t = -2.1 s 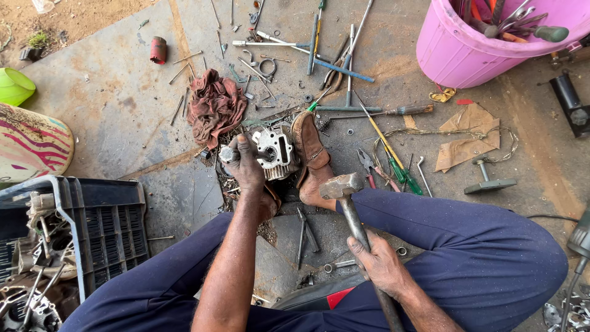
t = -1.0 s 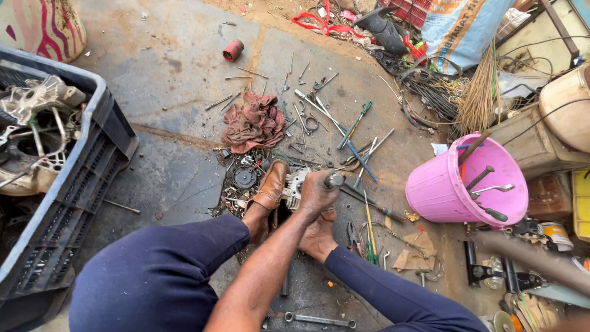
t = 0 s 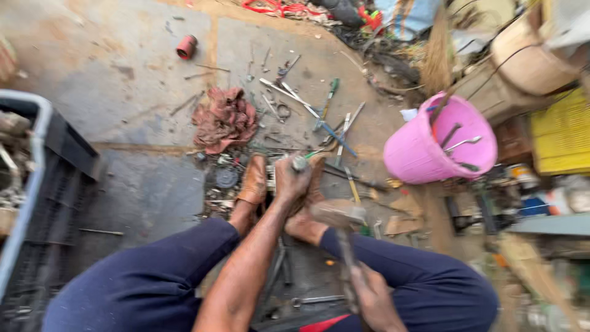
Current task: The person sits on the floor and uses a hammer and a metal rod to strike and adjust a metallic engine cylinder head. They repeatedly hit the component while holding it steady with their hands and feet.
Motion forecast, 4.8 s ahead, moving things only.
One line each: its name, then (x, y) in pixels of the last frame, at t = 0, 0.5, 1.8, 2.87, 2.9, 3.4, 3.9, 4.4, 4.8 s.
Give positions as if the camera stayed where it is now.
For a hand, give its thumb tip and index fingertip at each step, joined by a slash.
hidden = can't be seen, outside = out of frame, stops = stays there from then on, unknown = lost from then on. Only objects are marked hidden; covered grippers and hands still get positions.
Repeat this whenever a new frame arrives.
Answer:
steel-handled hammer: (346, 247) (351, 250) (296, 297) (303, 295) (304, 294) (313, 291) (318, 297) stops
metal rod (chisel punch): (295, 168) (263, 166) (107, 97) hidden hidden (199, 264) stops
silver engine cylinder head: (274, 179) (274, 179) (274, 179) (274, 179) (274, 179) (281, 188) (287, 195) (291, 190) (294, 192)
left hand: (309, 165)/(304, 163) (293, 159)/(279, 168) (187, 134)/(172, 139) (254, 214)/(240, 191) (260, 208)/(244, 183) (281, 213)/(273, 158) (294, 213)/(279, 163) (302, 205)/(281, 159) (302, 211)/(289, 161)
right hand: (355, 268)/(346, 277) (339, 261)/(340, 270) (285, 292)/(289, 295) (298, 297)/(309, 297) (298, 296)/(309, 295) (305, 295)/(311, 289) (304, 291)/(311, 285) (302, 285)/(309, 279) (301, 283)/(309, 278)

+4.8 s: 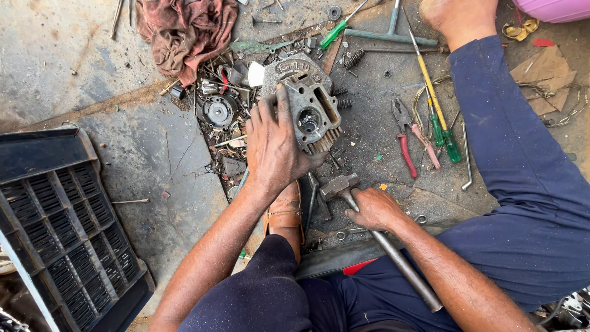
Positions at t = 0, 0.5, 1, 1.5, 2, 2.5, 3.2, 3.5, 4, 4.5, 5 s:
silver engine cylinder head: (310, 116) (309, 115) (284, 106) (285, 111) (284, 122) (278, 115) (274, 110) (274, 111) (290, 129) (293, 136) (295, 137)
left hand: (321, 157)/(276, 84) (326, 153)/(272, 84) (308, 136)/(244, 92) (312, 153)/(245, 90) (308, 160)/(243, 101) (301, 149)/(244, 96) (293, 140)/(243, 96) (298, 143)/(238, 99) (319, 168)/(244, 113) (304, 171)/(251, 122) (306, 172)/(252, 130)

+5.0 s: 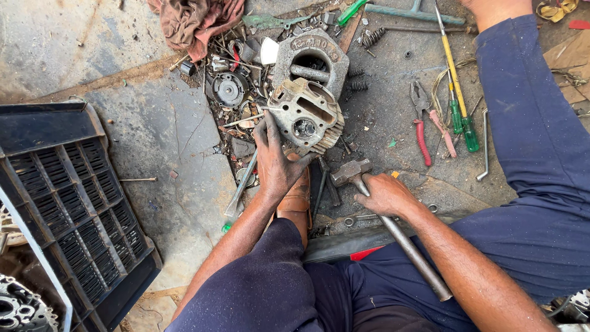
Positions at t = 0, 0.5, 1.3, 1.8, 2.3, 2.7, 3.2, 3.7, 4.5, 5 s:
steel-handled hammer: (382, 214) (381, 214) (379, 214) (378, 213) (376, 215) (375, 216) (366, 204) stops
metal rod (chisel punch): (243, 183) (243, 183) (243, 183) (248, 171) (251, 165) (245, 168) (169, 229) hidden hidden hidden
silver engine cylinder head: (307, 118) (305, 114) (315, 115) (309, 93) (303, 85) stops
left hand: (315, 156)/(262, 110) (322, 153)/(258, 105) (313, 150)/(276, 99) (317, 137)/(270, 63) (265, 157)/(243, 148) (250, 168)/(242, 161) (182, 167)/(172, 147) unknown
right hand: (356, 199)/(368, 187) (356, 199)/(366, 187) (353, 198)/(365, 187) (353, 200)/(364, 188) (353, 201)/(364, 191) (353, 201)/(364, 191) (347, 198)/(358, 179) (359, 193)/(357, 182) (359, 197)/(359, 173) (360, 200)/(362, 176)

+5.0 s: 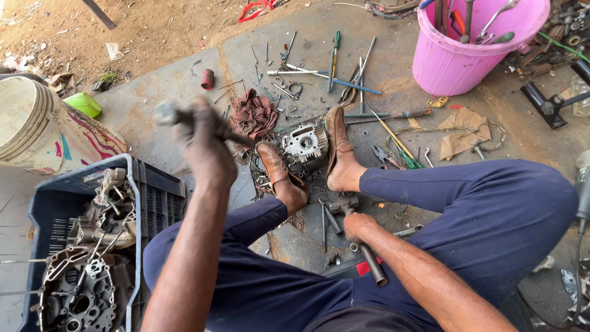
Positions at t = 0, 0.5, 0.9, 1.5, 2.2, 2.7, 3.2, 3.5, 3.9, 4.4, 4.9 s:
steel-handled hammer: (360, 237) (355, 239) (356, 242) (357, 241) (361, 234) (367, 233) (364, 224) (367, 222) (393, 142) (349, 94) (460, 28)
metal rod (chisel punch): (205, 126) (283, 108) (297, 110) (324, 126) (318, 123) (298, 114) (303, 115) (300, 116) (298, 115) (307, 118) (306, 118)
left hand: (203, 101)/(208, 118) (289, 97)/(289, 108) (303, 104)/(300, 114) (349, 133)/(349, 133) (353, 124)/(345, 127) (324, 104)/(321, 107) (333, 107)/(326, 107) (328, 105)/(322, 106) (330, 109)/(318, 103) (333, 109)/(327, 107) (333, 112)/(327, 107)
right hand: (355, 233)/(356, 219) (351, 232)/(353, 228) (352, 233)/(353, 221) (356, 236)/(353, 219) (361, 240)/(360, 211) (356, 231)/(362, 233) (359, 232)/(363, 235) (365, 233)/(373, 236) (389, 170)/(395, 155) (342, 97)/(352, 80) (371, 104)/(381, 94)

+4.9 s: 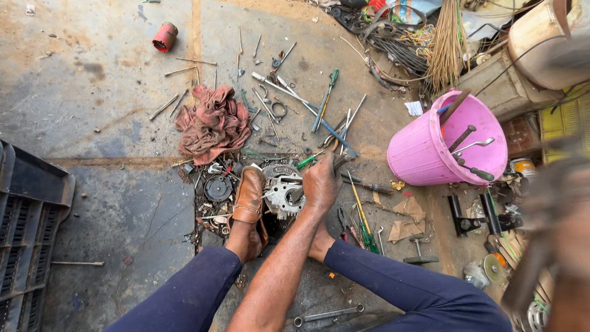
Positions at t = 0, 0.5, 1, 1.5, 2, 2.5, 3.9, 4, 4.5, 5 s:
steel-handled hammer: (558, 198) (418, 220) (411, 229) (404, 241) (401, 245) (396, 223) (557, 242) (570, 243) (436, 262) (402, 275)
metal rod (chisel punch): (321, 176) (323, 188) (325, 192) (322, 188) (323, 190) (322, 189) (323, 194) (321, 192) (327, 207) (325, 205)
left hand: (334, 170)/(332, 163) (339, 182)/(338, 175) (345, 191)/(342, 184) (343, 187)/(337, 179) (343, 189)/(340, 178) (344, 186)/(341, 180) (339, 188)/(336, 185) (339, 188)/(335, 182) (347, 205)/(341, 204) (346, 205)/(342, 202)
right hand: (414, 204)/(415, 191) (417, 232)/(418, 241) (414, 243)/(399, 247) (406, 253)/(393, 257) (405, 260)/(392, 262) (390, 228)/(393, 241) (357, 249)/(352, 258) (363, 254)/(359, 265) (441, 272)/(421, 285) (409, 285)/(393, 299)

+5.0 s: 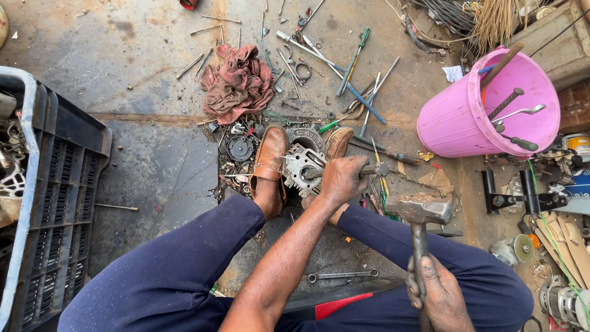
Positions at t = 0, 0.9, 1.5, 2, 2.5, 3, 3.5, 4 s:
steel-handled hammer: (419, 247) (416, 222) (415, 224) (420, 230) (427, 231) (589, 300) (454, 242) (441, 243)
left hand: (366, 173)/(363, 169) (370, 175)/(367, 166) (368, 173)/(364, 168) (365, 182)/(365, 173) (361, 173)/(358, 167) (359, 172)/(360, 164) (358, 182)/(359, 171) (358, 168)/(355, 159)
right hand: (426, 257)/(407, 269) (413, 228)/(402, 236) (407, 229)/(401, 238) (411, 237)/(406, 245) (434, 240)/(410, 246) (394, 236)/(384, 246) (446, 245)/(429, 251) (445, 259)/(425, 259)

